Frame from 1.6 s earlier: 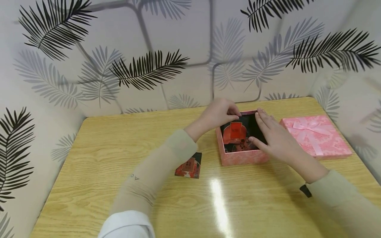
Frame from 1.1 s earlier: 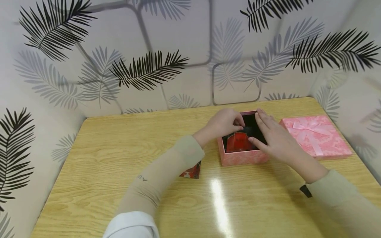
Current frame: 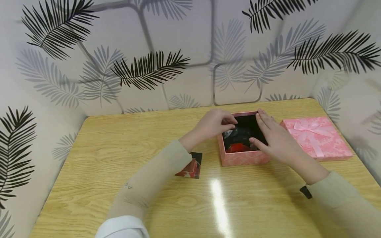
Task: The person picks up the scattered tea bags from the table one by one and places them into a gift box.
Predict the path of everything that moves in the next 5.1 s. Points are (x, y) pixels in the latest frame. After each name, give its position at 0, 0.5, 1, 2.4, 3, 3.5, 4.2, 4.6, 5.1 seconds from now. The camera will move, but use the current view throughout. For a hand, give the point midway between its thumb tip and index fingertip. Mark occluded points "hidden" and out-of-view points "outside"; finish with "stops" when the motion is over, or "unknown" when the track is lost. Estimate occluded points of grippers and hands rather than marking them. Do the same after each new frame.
black and dark red tea bag: (191, 167) (191, 167) (191, 167) (189, 164) (188, 162) (183, 155) (184, 133) (199, 122) (224, 121)
left hand: (233, 125) (216, 126) (199, 133) (191, 152) (191, 153) (185, 143) (186, 119) (200, 109) (223, 107)

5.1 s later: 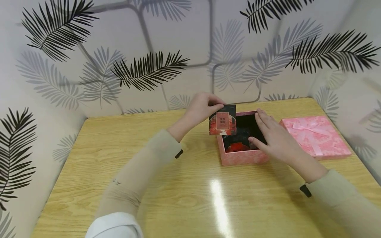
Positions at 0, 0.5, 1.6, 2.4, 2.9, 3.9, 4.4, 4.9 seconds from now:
black and dark red tea bag: (223, 120) (236, 128) (238, 140) (236, 145) stops
left hand: (222, 107) (234, 114) (237, 121) (248, 117) (278, 122) (298, 143) (293, 137) (293, 140)

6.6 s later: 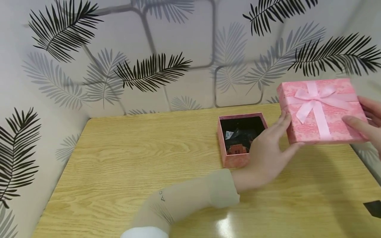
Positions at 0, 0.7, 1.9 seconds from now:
pink gift box lid with bow: (324, 111) (271, 116) (248, 131)
left hand: (289, 126) (243, 127) (225, 142)

